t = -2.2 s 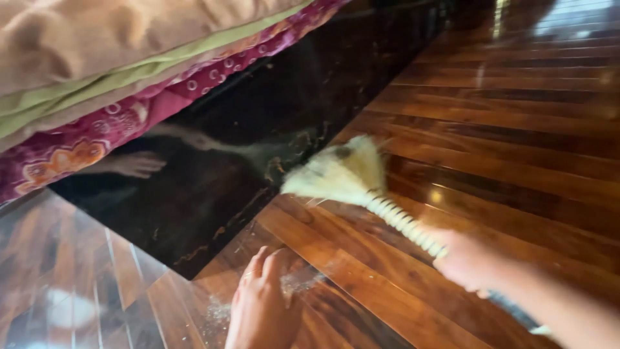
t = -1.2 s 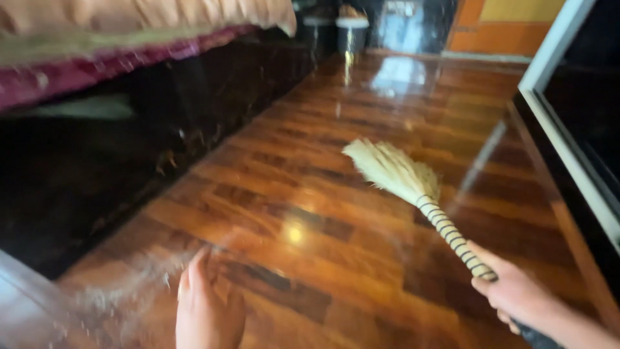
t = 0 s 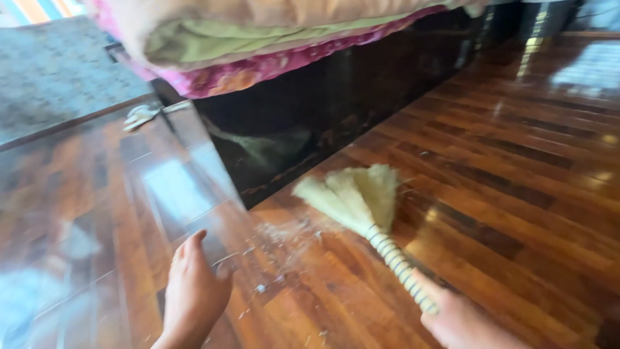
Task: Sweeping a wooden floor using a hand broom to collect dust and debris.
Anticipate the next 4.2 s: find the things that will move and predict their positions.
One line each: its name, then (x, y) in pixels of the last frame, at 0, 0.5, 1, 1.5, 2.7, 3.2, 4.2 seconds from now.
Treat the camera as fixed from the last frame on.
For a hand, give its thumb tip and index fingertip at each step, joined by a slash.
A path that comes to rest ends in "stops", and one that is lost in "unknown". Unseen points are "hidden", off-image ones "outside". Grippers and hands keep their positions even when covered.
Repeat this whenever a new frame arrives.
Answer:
straw hand broom with striped handle: (378, 237) (328, 247) (491, 304) (315, 309) (270, 339) (460, 276) (500, 233)
left hand: (224, 268)/(201, 233) (227, 271)/(214, 218) (238, 274)/(225, 232) (226, 272)/(199, 239) (218, 258)/(200, 224) (221, 245)/(201, 216) (373, 208)/(363, 180)
right hand: (433, 312)/(408, 266) (412, 342)/(384, 274) outside outside outside outside/(513, 317) outside/(559, 291)

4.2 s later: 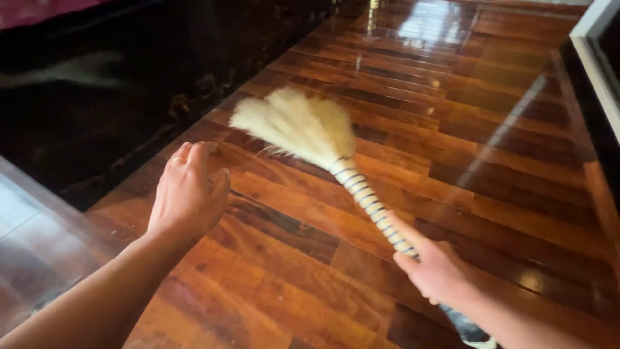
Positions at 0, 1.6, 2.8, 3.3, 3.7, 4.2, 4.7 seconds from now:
straw hand broom with striped handle: (344, 172) (326, 285) (205, 307) (201, 280) (263, 250) (355, 208) (383, 177)
left hand: (222, 173)/(208, 145) (320, 231)/(307, 195) (111, 233)/(83, 193) (35, 268)/(11, 242) (21, 260)/(2, 226) (211, 206)/(200, 175) (238, 225)/(214, 199)
right hand: (398, 257)/(388, 208) outside outside outside/(245, 316) unknown

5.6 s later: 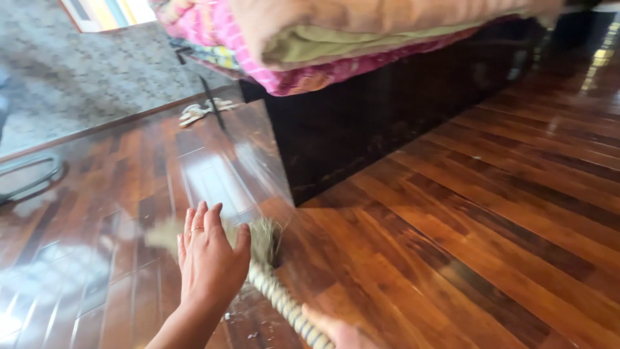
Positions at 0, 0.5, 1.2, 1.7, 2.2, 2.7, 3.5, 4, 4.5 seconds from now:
straw hand broom with striped handle: (260, 276) (213, 274) (217, 272) (156, 229) (117, 212) (20, 182) (315, 212) hidden hidden
left hand: (243, 226)/(218, 205) (164, 242)/(137, 227) (162, 270)/(142, 256) (125, 239)/(98, 229) (3, 119)/outside outside (270, 186)/(211, 182) (422, 110)/(378, 112) (468, 117)/(430, 111)
right hand: (304, 301)/(306, 339) (250, 335)/(240, 299) (256, 331)/(257, 290) (215, 298)/(204, 253) (176, 225)/(158, 214) (110, 215)/(103, 200) (458, 214)/(390, 198) unknown

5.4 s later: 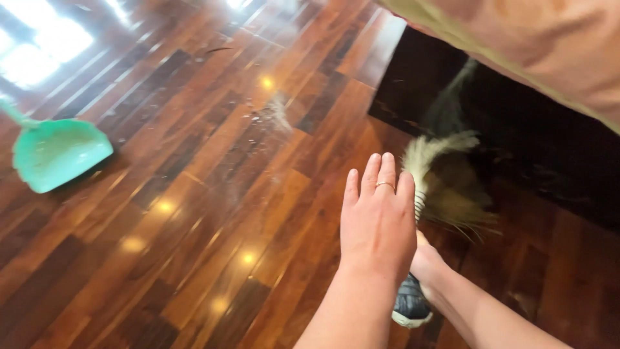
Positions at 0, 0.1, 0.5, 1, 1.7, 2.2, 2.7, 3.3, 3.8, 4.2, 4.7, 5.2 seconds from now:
straw hand broom with striped handle: (422, 199) (382, 173) (237, 120) (406, 202) outside outside (422, 254) (252, 129) (540, 257) outside outside outside
left hand: (398, 208)/(402, 187) (367, 196)/(370, 178) (249, 177)/(225, 118) (361, 233)/(367, 157) (563, 315)/(593, 262) (587, 309)/outside (435, 189)/(451, 172) (257, 85)/(275, 62) (521, 233)/(524, 243) outside outside outside
right hand: (395, 239)/(404, 228) (356, 223)/(366, 209) (241, 192)/(254, 158) (453, 345)/(447, 265) outside outside (390, 291)/(405, 294) (250, 195)/(270, 156) outside/(561, 277) outside outside outside

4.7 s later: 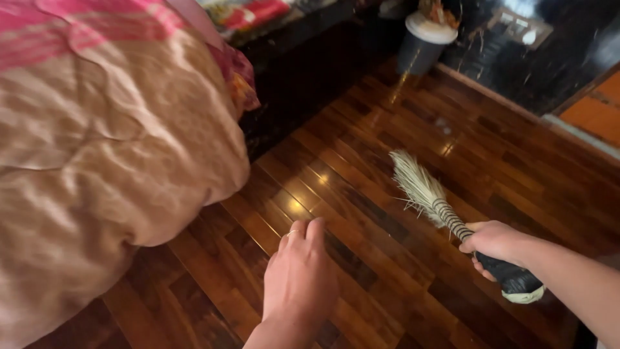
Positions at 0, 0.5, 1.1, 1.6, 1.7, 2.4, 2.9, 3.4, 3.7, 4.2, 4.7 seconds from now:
straw hand broom with striped handle: (443, 211) (387, 286) outside outside outside outside outside hidden hidden hidden hidden
left hand: (312, 264)/(317, 227) (276, 295)/(285, 268) outside outside outside outside unknown
right hand: (464, 250)/(457, 231) (412, 321)/(407, 300) outside outside outside outside outside outside unknown

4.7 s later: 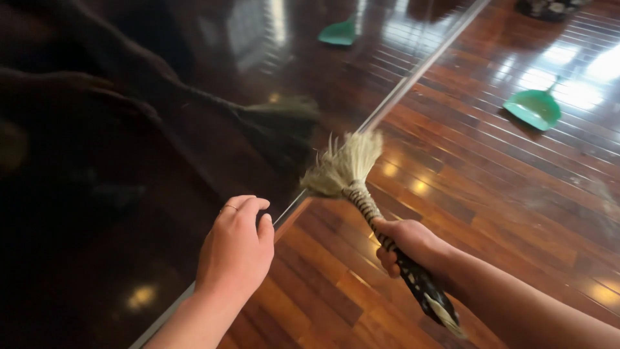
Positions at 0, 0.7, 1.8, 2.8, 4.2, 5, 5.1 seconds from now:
straw hand broom with striped handle: (359, 197) outside (326, 326) outside outside (429, 338) (405, 331)
left hand: (263, 218)/(266, 207) outside outside (156, 339)/(163, 312) outside outside/(205, 322) outside/(200, 313)
right hand: (372, 222)/(379, 237) outside outside/(353, 344) outside outside outside outside

